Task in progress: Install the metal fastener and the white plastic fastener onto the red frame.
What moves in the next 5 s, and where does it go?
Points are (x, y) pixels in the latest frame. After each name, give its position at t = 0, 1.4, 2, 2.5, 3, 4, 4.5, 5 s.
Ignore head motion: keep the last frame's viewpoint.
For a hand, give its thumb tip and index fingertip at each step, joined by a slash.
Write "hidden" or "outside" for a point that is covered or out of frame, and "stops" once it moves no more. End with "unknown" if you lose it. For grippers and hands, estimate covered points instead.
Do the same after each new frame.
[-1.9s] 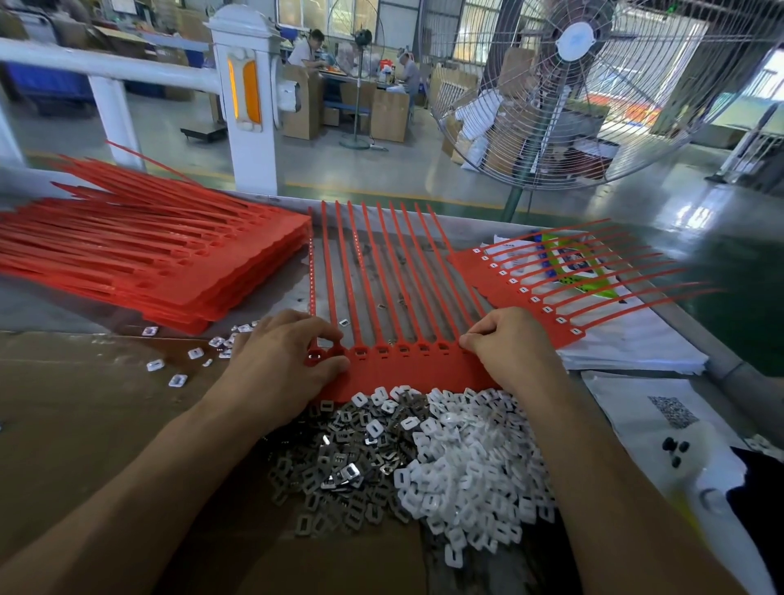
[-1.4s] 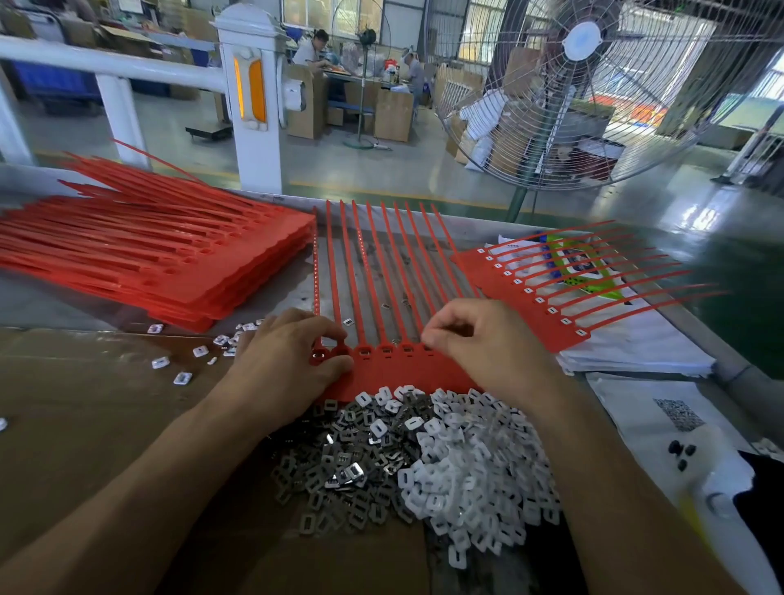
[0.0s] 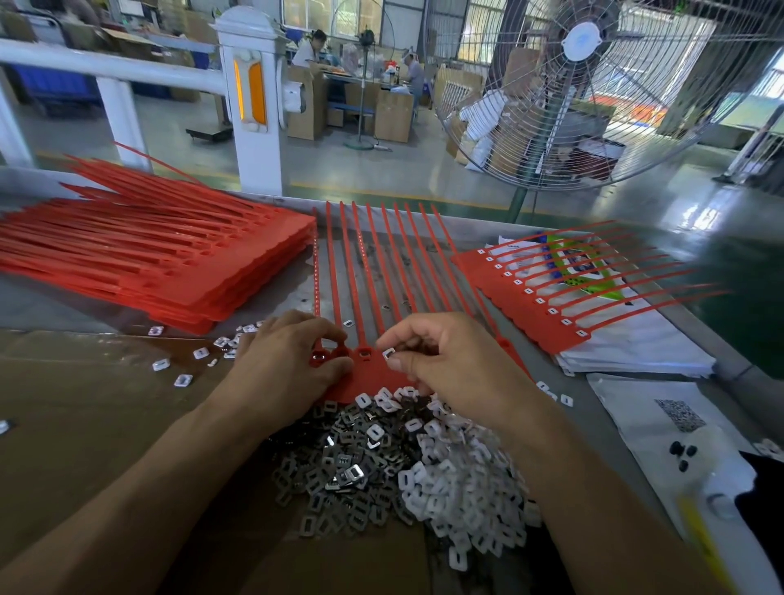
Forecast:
red plastic seal frame: (382, 367) (406, 364) (407, 365) (405, 364) (393, 356) (383, 365) (407, 364) (407, 365)
small metal fastener: (390, 353) (486, 343) (486, 346) hidden hidden hidden hidden hidden
right hand: (389, 359)/(376, 347) (489, 331)/(490, 343) (482, 333)/(487, 344) (459, 323)/(461, 327) (386, 430)/(385, 413) (398, 365)/(389, 368) (498, 308)/(494, 316) (511, 330)/(510, 341)

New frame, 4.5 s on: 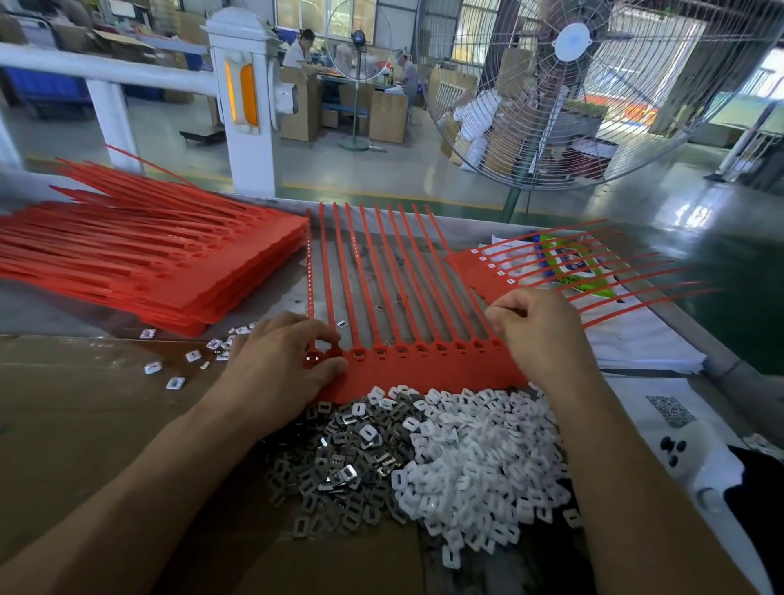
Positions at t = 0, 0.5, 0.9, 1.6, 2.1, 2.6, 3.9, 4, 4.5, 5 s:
red plastic seal frame: (399, 364) (400, 365) (399, 365) (398, 364) (403, 371) (411, 372) (390, 379) stops
white plastic fastener: hidden hidden hidden hidden hidden hidden (379, 340) (377, 339) (374, 331) (348, 342)
left hand: (348, 353)/(343, 330) (348, 354)/(341, 330) (347, 354)/(341, 330) (346, 353)/(341, 329) (347, 355)/(342, 332) (347, 357)/(343, 335) (380, 356)/(375, 337) (383, 357)/(376, 336) (381, 349)/(370, 327) (329, 327)/(329, 324)
right hand: (490, 307)/(486, 315) (504, 329)/(502, 340) (496, 331)/(499, 342) (505, 334)/(501, 342) (441, 380)/(453, 374) (436, 418)/(437, 400) (389, 335)/(380, 347) (386, 335)/(377, 347) (381, 329)/(373, 342) (409, 321)/(396, 319)

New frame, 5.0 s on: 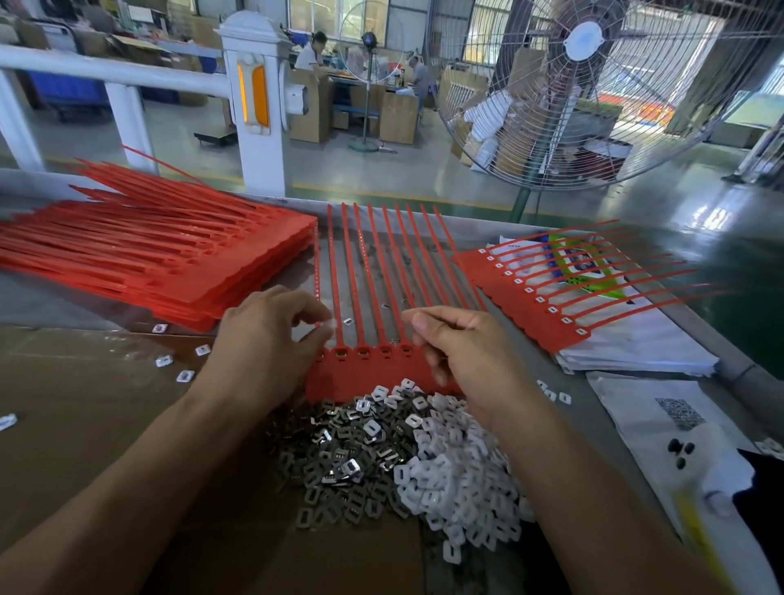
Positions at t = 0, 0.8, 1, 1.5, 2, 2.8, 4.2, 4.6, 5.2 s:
red plastic seal frame: (403, 366) (404, 369) (405, 368) (396, 369) (380, 373) stops
white plastic fastener: (353, 338) (318, 352) (318, 354) hidden hidden hidden hidden hidden hidden
left hand: (335, 324)/(335, 321) (300, 338)/(320, 335) (300, 344)/(326, 340) (304, 348)/(334, 342) (374, 345)/(381, 333) (376, 350)/(377, 334) (355, 340)/(349, 333) (341, 341)/(343, 339) (333, 346)/(354, 338)
right hand: (414, 318)/(401, 316) (412, 326)/(404, 320) (411, 326)/(401, 321) (414, 328)/(398, 320) (387, 333)/(383, 345) (387, 334)/(380, 348) (394, 331)/(387, 337) stops

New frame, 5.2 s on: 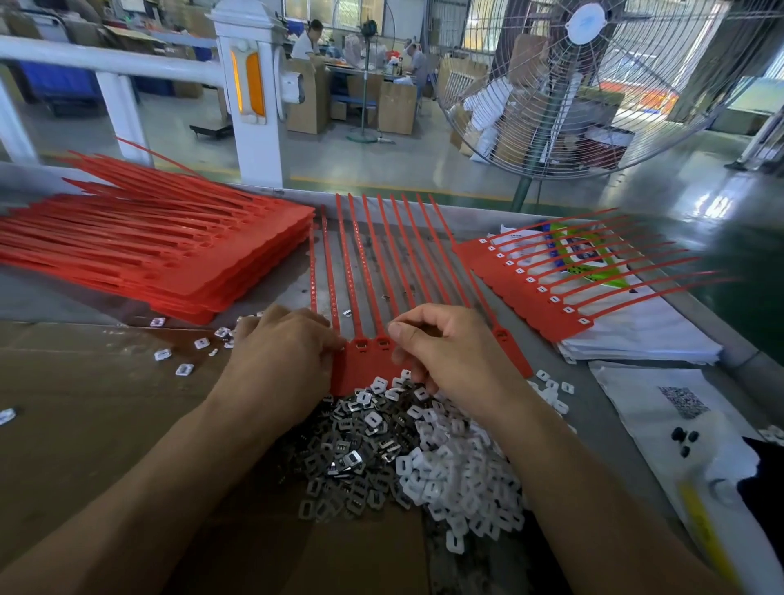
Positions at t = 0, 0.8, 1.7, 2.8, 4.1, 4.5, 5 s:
red plastic seal frame: (383, 362) (380, 360) (366, 362) (384, 362) (366, 366) (360, 368) (348, 367)
white plastic fastener: hidden hidden hidden (381, 330) (361, 344) stops
left hand: (333, 338)/(355, 329) (320, 341)/(347, 335) (324, 327)/(337, 322) (340, 332)/(336, 330) stops
right hand: (395, 323)/(387, 329) (387, 358)/(388, 360) (371, 384)/(376, 378) (383, 330)/(369, 316) (376, 336)/(360, 336) (369, 348)/(353, 344) (348, 403)/(346, 388)

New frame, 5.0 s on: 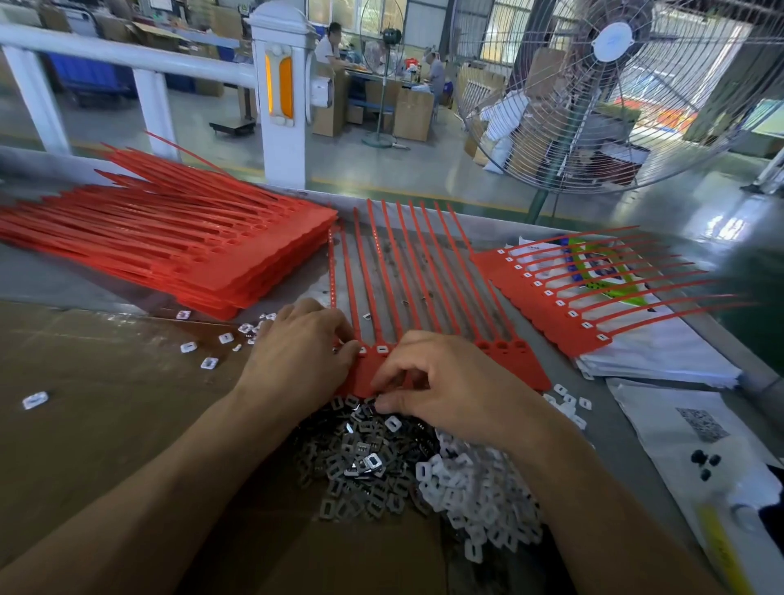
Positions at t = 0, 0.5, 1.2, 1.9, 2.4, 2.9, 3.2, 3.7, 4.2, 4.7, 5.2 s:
red plastic seal frame: (371, 369) (371, 368) (411, 366) (410, 366) (405, 369) (398, 367) (399, 369) (406, 367) (402, 368) (391, 367) (388, 366)
right hand: (372, 406)/(370, 390) (380, 404)/(377, 397) (411, 328)/(405, 325) (410, 331)/(402, 327) (404, 335)/(401, 334) (409, 345)/(397, 341) (416, 347)/(397, 342) (426, 349)/(398, 339) (412, 368)/(405, 361) (392, 397)/(404, 392) (391, 389)/(396, 392)

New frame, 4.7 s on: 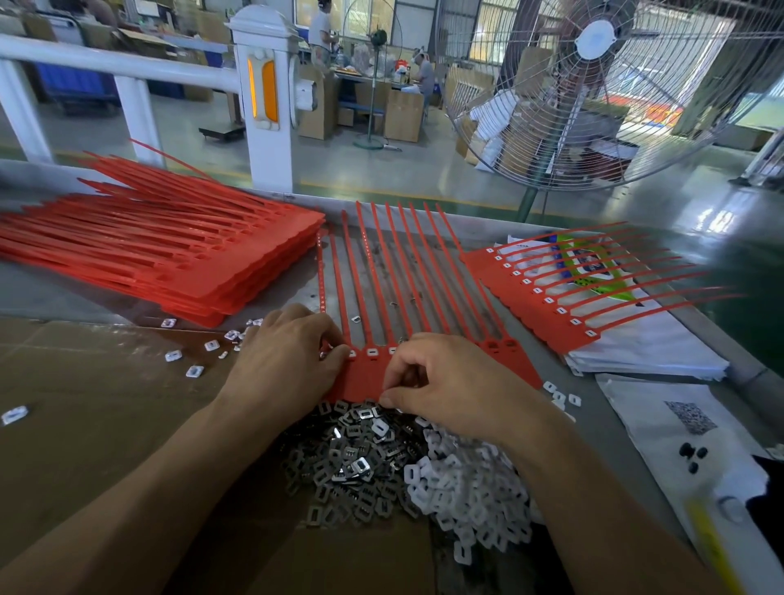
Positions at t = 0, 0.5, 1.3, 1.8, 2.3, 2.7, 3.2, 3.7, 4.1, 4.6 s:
red plastic seal frame: (377, 371) (374, 370) (413, 368) (410, 368) stops
white plastic fastener: hidden hidden (433, 339) (416, 347) (415, 347) (416, 350) (415, 349) (417, 350) hidden hidden
right hand: (377, 401)/(389, 395) (376, 393)/(382, 396) (438, 323)/(434, 335) (419, 330)/(418, 342) (416, 337)/(418, 346) (424, 343)/(420, 357) (421, 341)/(420, 355) (427, 348)/(415, 353) (430, 346)/(409, 344) (421, 351)/(404, 349)

